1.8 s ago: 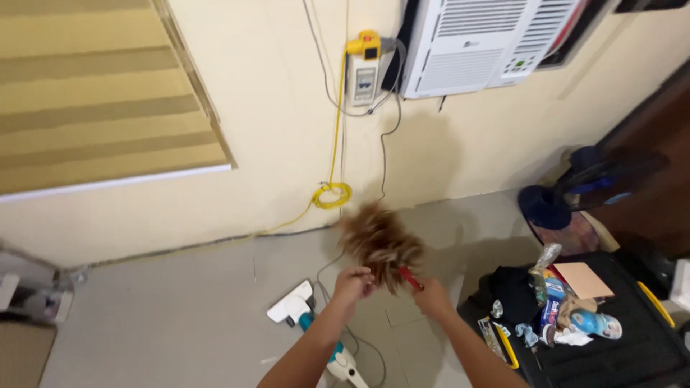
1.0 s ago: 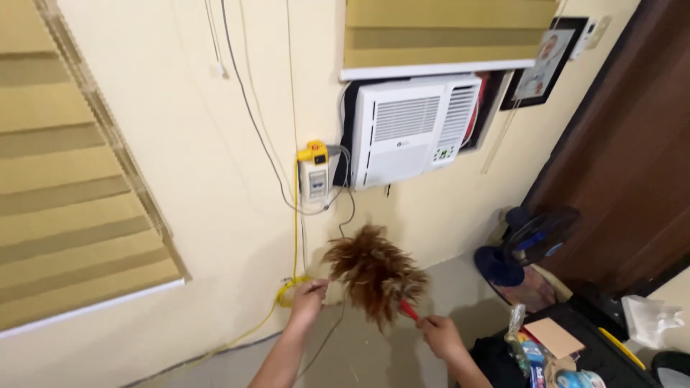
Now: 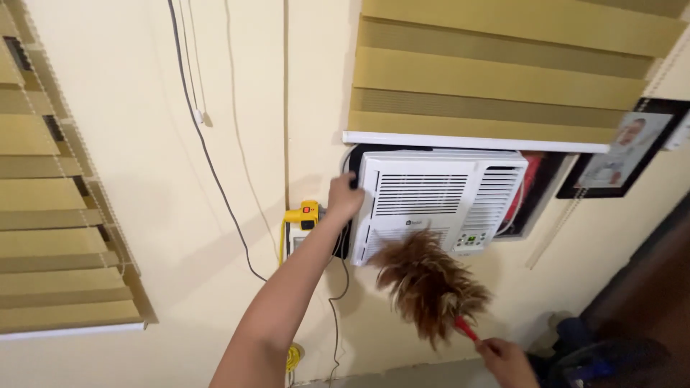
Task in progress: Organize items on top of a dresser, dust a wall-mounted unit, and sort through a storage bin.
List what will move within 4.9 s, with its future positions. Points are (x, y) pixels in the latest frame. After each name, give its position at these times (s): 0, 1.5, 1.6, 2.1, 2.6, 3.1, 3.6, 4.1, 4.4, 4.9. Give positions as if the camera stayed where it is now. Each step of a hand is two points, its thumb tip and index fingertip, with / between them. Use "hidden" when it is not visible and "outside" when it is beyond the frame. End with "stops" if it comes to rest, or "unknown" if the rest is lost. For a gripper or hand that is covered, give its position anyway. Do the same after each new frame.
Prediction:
brown feather duster with red handle: (429, 287) (459, 184) (467, 183) (472, 216) (464, 244) (466, 319) (501, 383) outside outside outside
mustard striped window blind: (501, 67) (472, 105) (467, 105) (436, 129) (427, 180) hidden hidden hidden hidden hidden
left hand: (358, 189)/(352, 176) (533, 196)/(536, 143) (530, 191)/(532, 136) (448, 174)/(447, 148) (379, 180)/(372, 177) (378, 241)/(381, 248) (445, 369)/(447, 369) outside outside outside
right hand: (479, 344)/(478, 349) (483, 259)/(477, 263) (487, 255)/(481, 261) (476, 259)/(471, 268) (464, 311)/(458, 317) (461, 384)/(453, 386) outside outside outside outside

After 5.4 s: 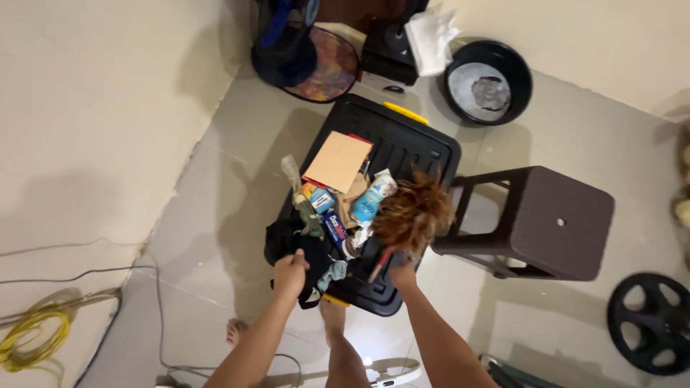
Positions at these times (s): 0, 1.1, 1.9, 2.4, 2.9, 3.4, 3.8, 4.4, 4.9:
brown feather duster with red handle: (411, 216) (427, 228) stops
black fabric item with straps: (296, 250) (296, 250) (296, 250) (296, 250) (293, 269) (279, 269) (276, 271) (272, 274) (272, 268)
greenish bottle in clear plastic wrap: (302, 205) (302, 205) (302, 205) (302, 205) (302, 205) (302, 205) (293, 219) (288, 245) (280, 273)
left hand: (303, 252)/(306, 262) (316, 240)/(317, 235) (302, 290)/(297, 283) (268, 269)/(262, 269) (288, 251)/(272, 256) (282, 249)/(281, 243) (299, 281)/(272, 277) (279, 272)/(285, 269) (281, 271)/(283, 265)
right hand: (388, 265)/(396, 261) (407, 236)/(412, 248) (413, 253)/(416, 260) (406, 255)/(408, 237) (368, 243)/(367, 244) (353, 240)/(351, 241) (312, 237)/(325, 225) (339, 248)/(339, 237) (335, 271)/(342, 249)

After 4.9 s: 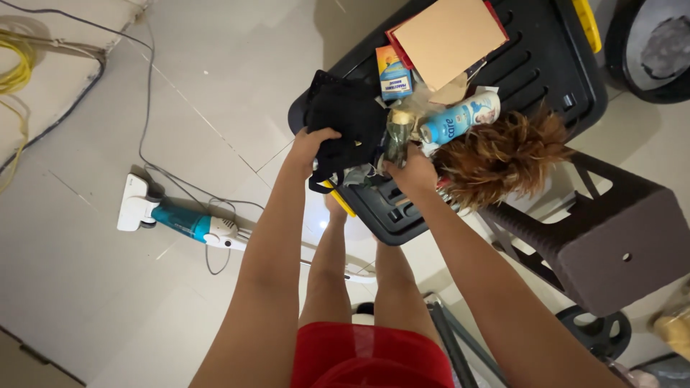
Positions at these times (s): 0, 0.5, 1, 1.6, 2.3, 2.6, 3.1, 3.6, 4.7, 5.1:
black fabric item with straps: (345, 124) (356, 124) (364, 125) (364, 149) (370, 161) (369, 161) (385, 172) stops
greenish bottle in clear plastic wrap: (399, 131) (431, 150) stops
peach envelope with wax seal: (450, 39) (450, 39) (450, 39) (450, 39) (450, 39) (450, 39) (450, 39) (454, 79) (466, 73) (422, 68)
left hand: (336, 133)/(336, 129) (340, 131)/(334, 126) (342, 132)/(339, 128) (357, 167)/(352, 160) (347, 153)/(332, 145) (350, 154)/(348, 147) (340, 155)/(320, 150) (364, 124)/(348, 104) (416, 78)/(414, 75) (400, 49)/(395, 23)
right hand: (385, 162)/(403, 144) (385, 200)/(381, 193) (399, 179)/(399, 187) (398, 173)/(396, 169) (460, 152)/(463, 149) (456, 140)/(462, 135) (415, 121)/(435, 70) (443, 111)/(467, 105) (474, 106)/(471, 102) (465, 74)/(472, 55)

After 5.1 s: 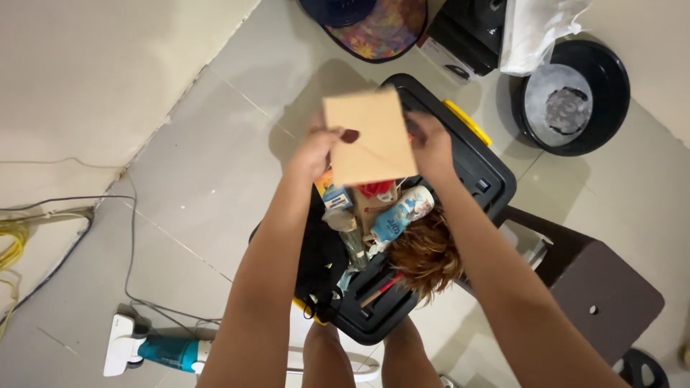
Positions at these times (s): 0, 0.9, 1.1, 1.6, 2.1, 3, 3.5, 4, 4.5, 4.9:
peach envelope with wax seal: (369, 137) (285, 178) (272, 179) (326, 227) outside outside outside outside outside outside
stack of red and gold packets: (376, 188) (418, 144) (444, 147) (420, 183) (423, 277) outside outside outside outside outside
left hand: (343, 127)/(334, 107) (264, 187)/(265, 175) (257, 186)/(260, 173) (311, 201)/(331, 184) (304, 250)/(334, 222) (351, 287)/(359, 254) (293, 259)/(311, 245) (286, 268)/(305, 249) (298, 257)/(317, 240) (301, 254)/(320, 233)
right hand: (406, 135)/(408, 119) (424, 136)/(427, 132) (458, 137)/(458, 129) (434, 163)/(436, 147) (434, 218)/(431, 197) (412, 325)/(394, 295) (487, 322)/(460, 277) (491, 288)/(476, 257) (481, 259)/(469, 228) (463, 251)/(451, 229)

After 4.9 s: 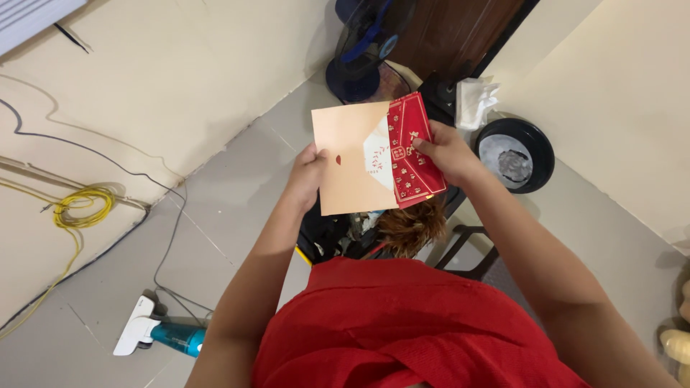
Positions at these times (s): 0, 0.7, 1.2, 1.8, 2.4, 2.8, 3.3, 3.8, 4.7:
stack of red and gold packets: (415, 150) (405, 146) (407, 146) (402, 142) (403, 141) (404, 148) (406, 138) (409, 131) (409, 145)
left hand: (329, 148)/(339, 142) (327, 151)/(331, 140) (327, 152)/(330, 138) (328, 150)/(333, 138) (326, 151)/(332, 144) (332, 159)/(338, 154) (333, 162)/(338, 159) (331, 151)/(332, 145) (341, 154)/(347, 150)
right hand: (413, 139)/(407, 133) (416, 208)/(408, 121) (412, 195)/(400, 150) (410, 193)/(405, 151) (414, 188)/(412, 135) (424, 184)/(407, 154) (428, 152)/(419, 142) (423, 149)/(426, 139) (422, 149)/(420, 140)

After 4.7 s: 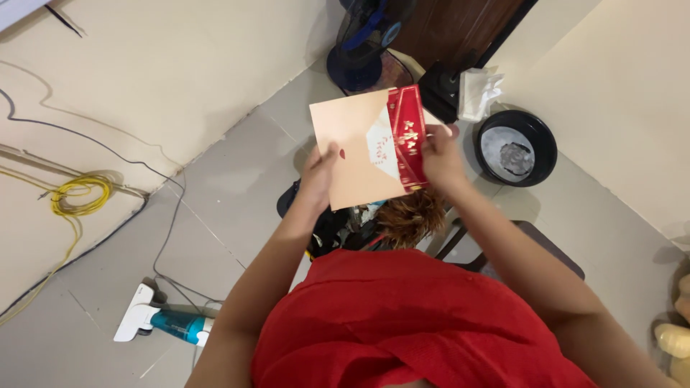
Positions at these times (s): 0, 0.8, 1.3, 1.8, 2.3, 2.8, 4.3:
peach envelope with wax seal: (357, 149) (357, 175) (350, 187) (339, 207) (317, 209) (301, 206) (297, 173)
stack of red and gold packets: (408, 138) (395, 159) (386, 172) hidden hidden hidden hidden
left hand: (338, 146)/(344, 142) (317, 160)/(329, 159) (313, 176)/(326, 173) (304, 204)/(313, 207) (307, 202)/(262, 195) (290, 212)/(254, 206) (288, 178)/(248, 184)
right hand: (421, 142)/(418, 132) (396, 148)/(393, 134) (388, 154)/(384, 160) (361, 194)/(356, 192) (315, 208)/(313, 204) (307, 210)/(315, 205) (355, 158)/(354, 156)

